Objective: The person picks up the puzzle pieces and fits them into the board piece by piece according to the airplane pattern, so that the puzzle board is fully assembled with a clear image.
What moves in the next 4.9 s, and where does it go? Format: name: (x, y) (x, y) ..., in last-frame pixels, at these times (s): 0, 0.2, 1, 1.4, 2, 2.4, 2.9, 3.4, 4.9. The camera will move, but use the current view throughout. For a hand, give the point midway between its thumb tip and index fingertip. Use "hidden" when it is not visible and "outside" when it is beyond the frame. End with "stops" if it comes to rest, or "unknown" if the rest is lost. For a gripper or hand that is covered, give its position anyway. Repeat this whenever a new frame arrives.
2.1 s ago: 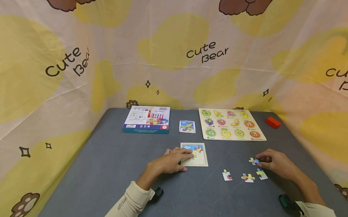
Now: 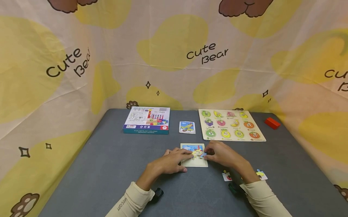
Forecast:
right hand: (202, 156) (200, 156) (197, 155) (197, 156) (198, 156) (199, 156) (199, 156) (207, 160) (225, 179)

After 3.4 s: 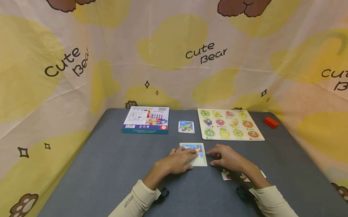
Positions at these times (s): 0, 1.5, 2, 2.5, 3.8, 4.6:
white jigsaw piece with red patch: (226, 175) (225, 174) (223, 173) (212, 168) (187, 160) (186, 160)
left hand: (194, 161) (194, 161) (186, 160) (183, 158) stops
right hand: (206, 159) (224, 178) (222, 177) (211, 170) (187, 161) (185, 161)

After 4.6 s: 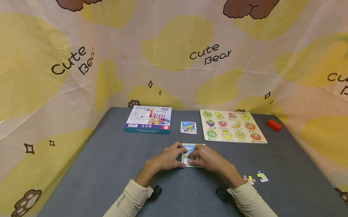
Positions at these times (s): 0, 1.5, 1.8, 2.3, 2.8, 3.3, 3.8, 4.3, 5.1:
right hand: (186, 161) (186, 161) (186, 161) (185, 161) (186, 161) (205, 162) (227, 171) (241, 179) (249, 184)

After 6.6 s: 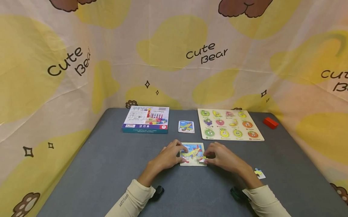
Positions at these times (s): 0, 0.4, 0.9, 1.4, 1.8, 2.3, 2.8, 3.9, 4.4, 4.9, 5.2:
yellow, red and white jigsaw piece: (202, 160) (194, 159) stops
yellow, blue and white corner jigsaw piece: (260, 174) (260, 174) (260, 174) (260, 174) (260, 174) (260, 174) hidden (259, 173) (260, 174) (258, 173) (249, 169)
right hand: (202, 160) (194, 161) (192, 161) (191, 161) (191, 161) (194, 161) (209, 160) (256, 172) (261, 177) (258, 176) (249, 172)

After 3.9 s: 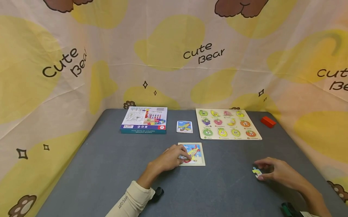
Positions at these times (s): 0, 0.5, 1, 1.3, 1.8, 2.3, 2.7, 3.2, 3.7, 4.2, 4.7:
yellow, blue and white corner jigsaw piece: (257, 172) (258, 173) (256, 172) (247, 168) (225, 163) (209, 159) (201, 159) (199, 160) stops
right hand: (254, 172) (259, 176) (256, 175) (247, 172) (224, 165) (209, 162) (201, 161) (199, 160) stops

